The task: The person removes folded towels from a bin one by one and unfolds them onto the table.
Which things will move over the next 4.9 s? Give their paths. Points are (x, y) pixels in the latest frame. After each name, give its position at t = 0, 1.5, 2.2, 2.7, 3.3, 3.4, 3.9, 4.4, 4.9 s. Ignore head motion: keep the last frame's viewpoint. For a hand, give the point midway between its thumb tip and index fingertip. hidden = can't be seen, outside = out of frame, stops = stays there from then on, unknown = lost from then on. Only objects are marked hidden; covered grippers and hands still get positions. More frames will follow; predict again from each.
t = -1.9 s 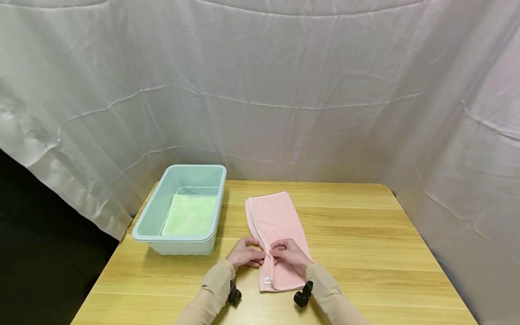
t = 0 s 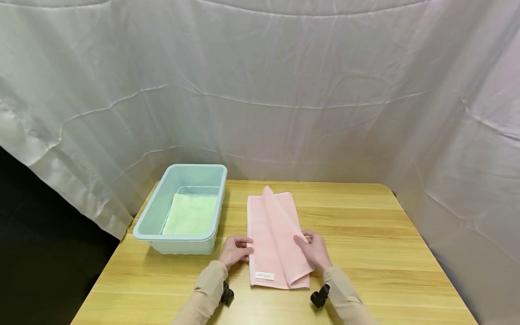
pink towel: (279, 237) (296, 239) (295, 240) (295, 240) (295, 240) (296, 240) (296, 240) (296, 240) (302, 237)
right hand: (297, 237) (351, 250) (349, 227) (334, 216) (344, 217) (346, 223) (346, 221) (336, 224) (341, 224)

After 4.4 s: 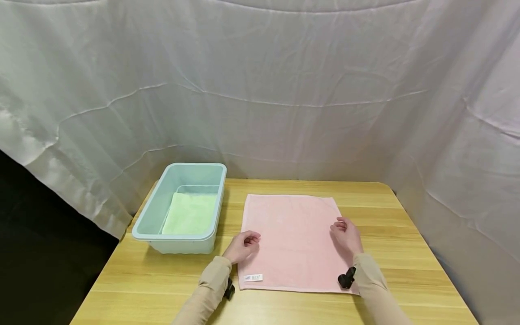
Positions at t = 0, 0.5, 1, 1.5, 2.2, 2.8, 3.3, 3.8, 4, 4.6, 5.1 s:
pink towel: (296, 239) (302, 236) (309, 233) (312, 231) (329, 225) (337, 223) (340, 222) (352, 218) (355, 218) (360, 218) (361, 219)
left hand: (260, 242) (260, 241) (265, 241) (266, 241) (286, 238) (295, 234) (300, 239) (313, 235) (317, 234) (322, 236) (316, 233)
right hand: (336, 223) (341, 223) (346, 221) (345, 228) (363, 224) (372, 222) (375, 227) (389, 224) (392, 224) stops

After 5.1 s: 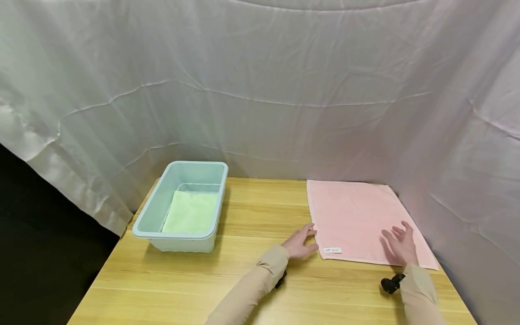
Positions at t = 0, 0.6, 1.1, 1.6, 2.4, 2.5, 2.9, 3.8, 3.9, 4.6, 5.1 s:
light blue plastic bin: (184, 207) (184, 207) (184, 207) (184, 207) (184, 207) (184, 207) (184, 207) (184, 207) (184, 207) (190, 208) (204, 210)
left hand: (317, 234) (311, 231) (305, 231) (296, 229) (275, 217) (266, 214) (235, 202) (160, 196) (156, 198) (157, 210) (172, 213)
right hand: (396, 225) (387, 223) (382, 221) (375, 218) (358, 213) (355, 213) (347, 213) (334, 215) (334, 216) (331, 217) (328, 217)

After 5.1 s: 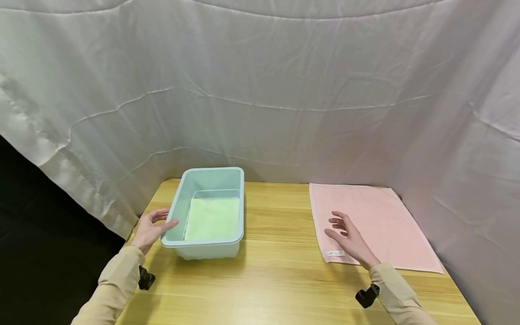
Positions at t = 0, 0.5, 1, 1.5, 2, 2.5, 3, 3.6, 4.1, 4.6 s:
light blue plastic bin: (207, 213) (227, 218) (242, 222) (254, 226) (265, 232) (273, 235) stops
left hand: (176, 216) (196, 220) (211, 226) (222, 230) (234, 237) (241, 239) stops
right hand: (330, 220) (325, 219) (312, 218) (297, 213) (283, 210) (269, 212) (260, 215) (256, 218) (253, 220) (254, 222)

